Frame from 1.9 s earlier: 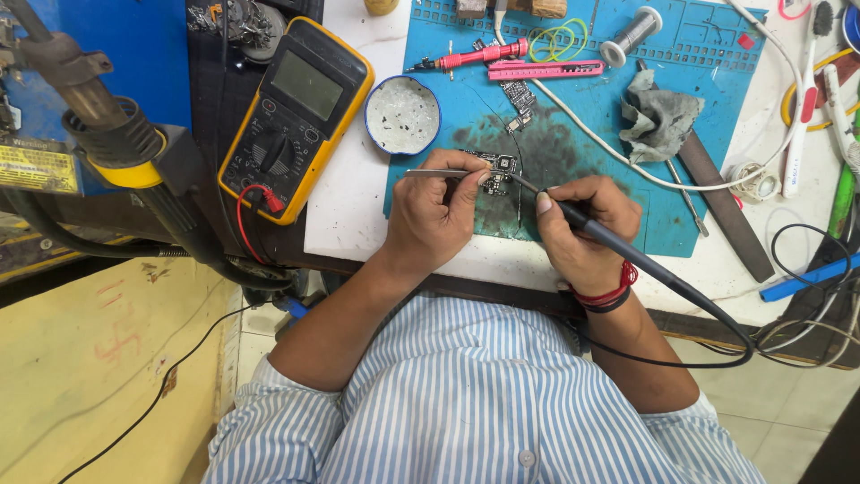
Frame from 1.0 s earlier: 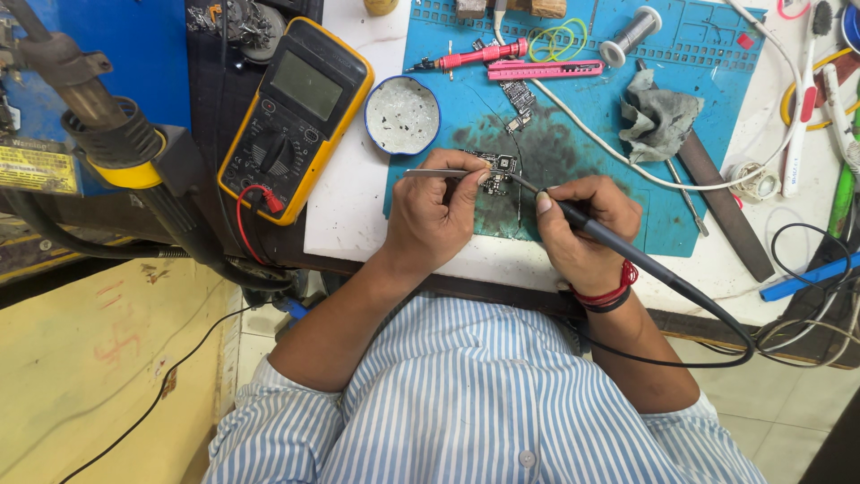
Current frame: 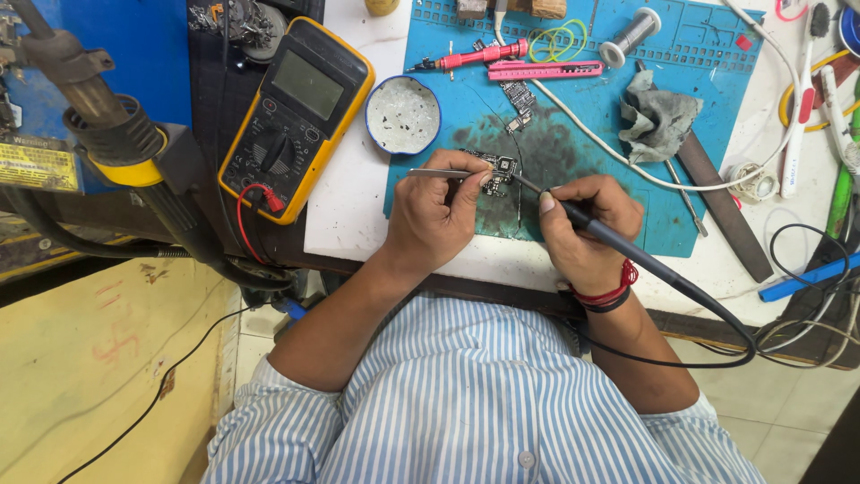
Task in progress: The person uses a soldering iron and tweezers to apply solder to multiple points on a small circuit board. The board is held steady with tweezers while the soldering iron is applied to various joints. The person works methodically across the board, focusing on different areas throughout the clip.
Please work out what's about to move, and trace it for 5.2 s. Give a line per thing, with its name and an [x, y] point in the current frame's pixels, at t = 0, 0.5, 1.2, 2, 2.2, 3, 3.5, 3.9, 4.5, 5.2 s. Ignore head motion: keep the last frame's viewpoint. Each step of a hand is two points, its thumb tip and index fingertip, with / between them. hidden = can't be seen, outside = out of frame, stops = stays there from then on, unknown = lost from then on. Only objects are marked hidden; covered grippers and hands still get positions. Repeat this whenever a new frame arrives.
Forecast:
right hand: [547, 194]/[561, 194] [549, 193]/[562, 193] [548, 194]/[560, 192] [547, 192]/[559, 191] [547, 194]/[559, 192] [548, 193]/[562, 194] [548, 192]/[561, 191] [549, 190]/[563, 191] [546, 192]/[559, 191] [552, 182]/[563, 176]

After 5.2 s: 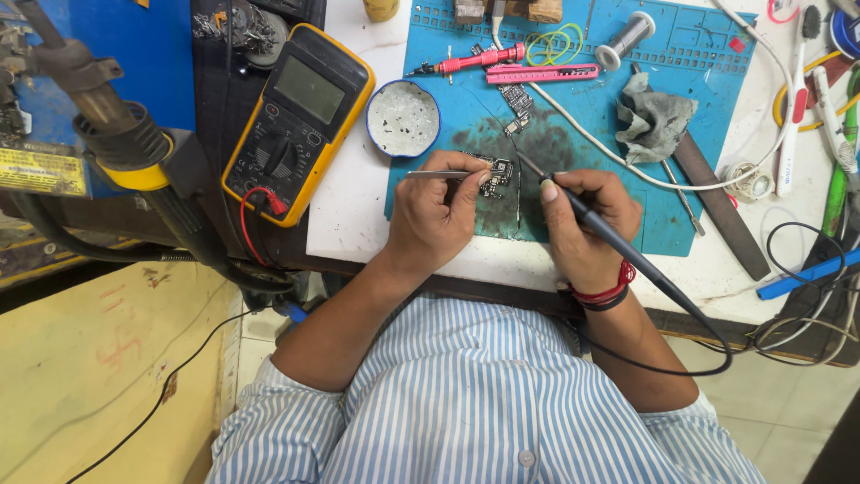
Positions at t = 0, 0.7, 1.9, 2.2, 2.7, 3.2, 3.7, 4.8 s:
soldering iron: [598, 226] [513, 221] [590, 259] [589, 258] [588, 259] [590, 259] [588, 258] [583, 260]
metal tweezers: [450, 175] [406, 156] [444, 168] stops
small black circuit board: [493, 172] [485, 155] stops
left hand: [484, 172]/[477, 166] [433, 152]/[425, 142] [483, 170]/[471, 167] stops
right hand: [551, 183]/[562, 177] [481, 192]/[512, 152] [539, 216]/[551, 217] [541, 216]/[552, 219] [538, 218]/[548, 219] [539, 216]/[549, 217] [538, 217]/[549, 217] [529, 221]/[540, 220]

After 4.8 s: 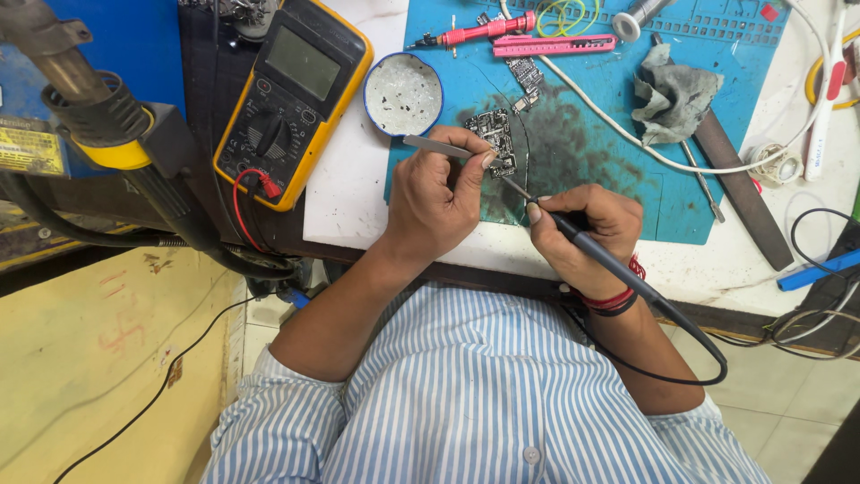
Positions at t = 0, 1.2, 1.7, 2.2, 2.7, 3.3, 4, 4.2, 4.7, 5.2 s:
left hand: [488, 151]/[476, 148] [488, 153]/[478, 152] [489, 152]/[477, 149] [490, 151]/[479, 149] [489, 153]/[478, 149] [488, 152]/[478, 151] [484, 154]/[473, 150] [471, 145]/[460, 138] stops

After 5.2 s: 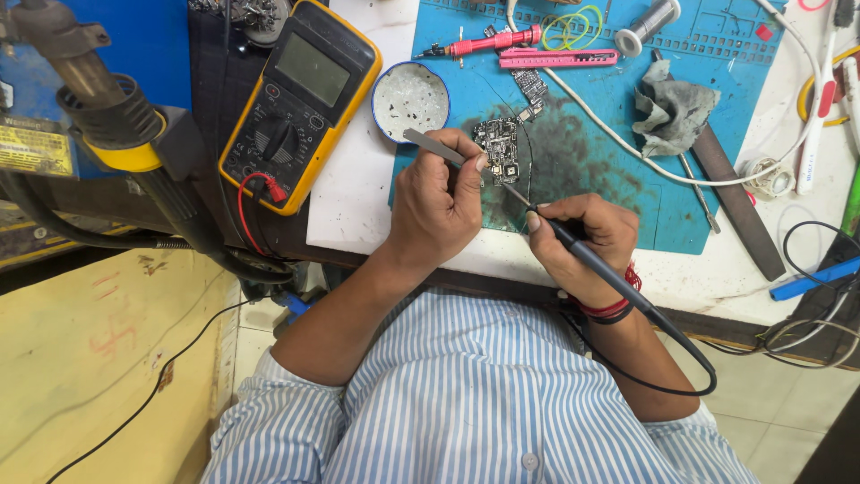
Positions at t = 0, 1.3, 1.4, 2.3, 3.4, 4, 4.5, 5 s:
soldering iron: [587, 257] [593, 240] [576, 234] [604, 228] [592, 249] stops
left hand: [479, 157]/[464, 151] [473, 150]/[462, 143] [466, 149]/[457, 141] [472, 165]/[469, 154] [491, 168]/[476, 168] stops
right hand: [534, 213]/[546, 210] [548, 193]/[550, 176] [531, 194]/[546, 169] [564, 184]/[580, 171] [538, 205]/[554, 204] stops

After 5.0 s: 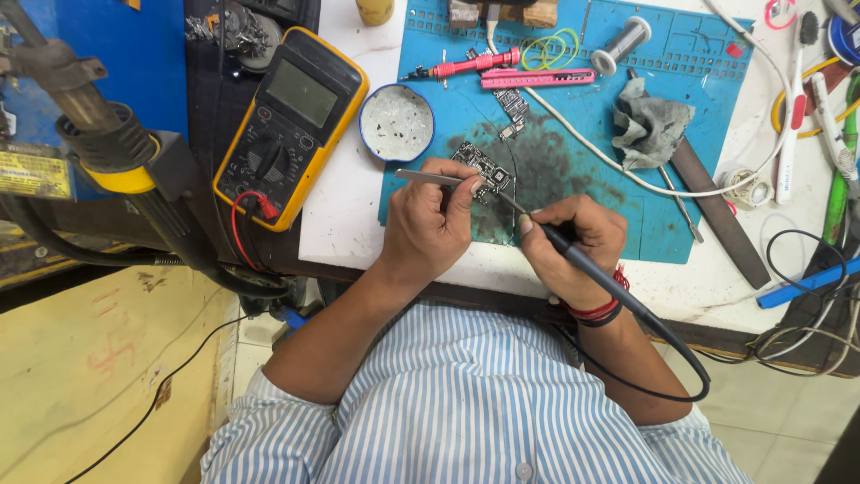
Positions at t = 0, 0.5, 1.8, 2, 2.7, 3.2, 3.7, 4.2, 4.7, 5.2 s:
soldering iron: [580, 261] [584, 262] [579, 260] [577, 259] [580, 261] [581, 260] [583, 250] [527, 230] [523, 233] [603, 237]
metal tweezers: [441, 179] [440, 179] [436, 177] [434, 177] [436, 177] [437, 178] [434, 177] [400, 171] [398, 175] [430, 176]
small black circuit board: [481, 169] [482, 169] [481, 169] [479, 169] [481, 169] [481, 169] [481, 170] [475, 170] [476, 190] [484, 193]
left hand: [479, 179]/[466, 177] [476, 179]/[468, 177] [474, 178]/[466, 175] [473, 176]/[465, 173] [475, 176]/[467, 173] [474, 178]/[466, 175] [475, 177]/[466, 177] [430, 169]/[423, 156] [431, 171]/[423, 156] [474, 175]/[468, 170]
right hand: [527, 218]/[542, 217] [529, 219]/[543, 219] [525, 216]/[538, 214] [524, 215]/[537, 213] [526, 218]/[538, 216] [527, 217]/[540, 215] [533, 201]/[542, 186] [490, 200]/[508, 156] [497, 202]/[502, 159] [552, 196]/[563, 188]

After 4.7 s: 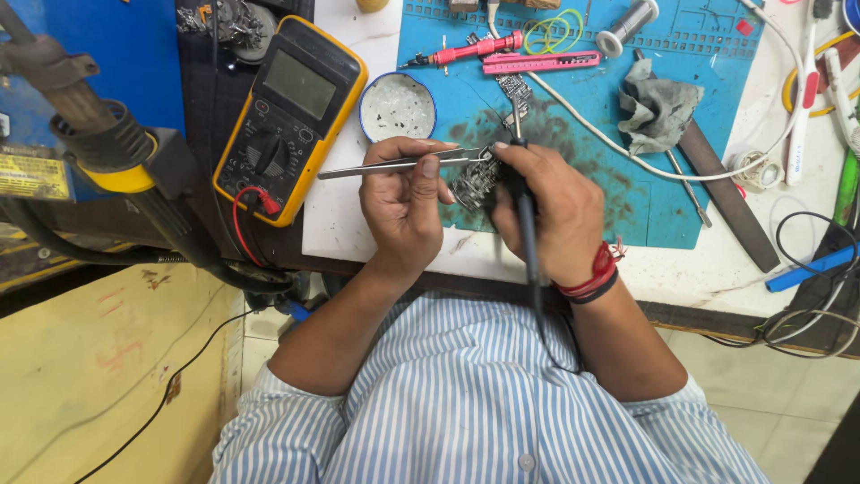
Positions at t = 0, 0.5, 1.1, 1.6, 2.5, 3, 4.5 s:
soldering iron: [527, 222] [608, 224] [597, 238] stops
metal tweezers: [399, 165] [431, 165] [441, 172] stops
left hand: [432, 161]/[423, 146] [476, 163]/[469, 159] stops
right hand: [500, 190]/[504, 147] [556, 183]/[567, 175] [539, 199]/[554, 199] stops

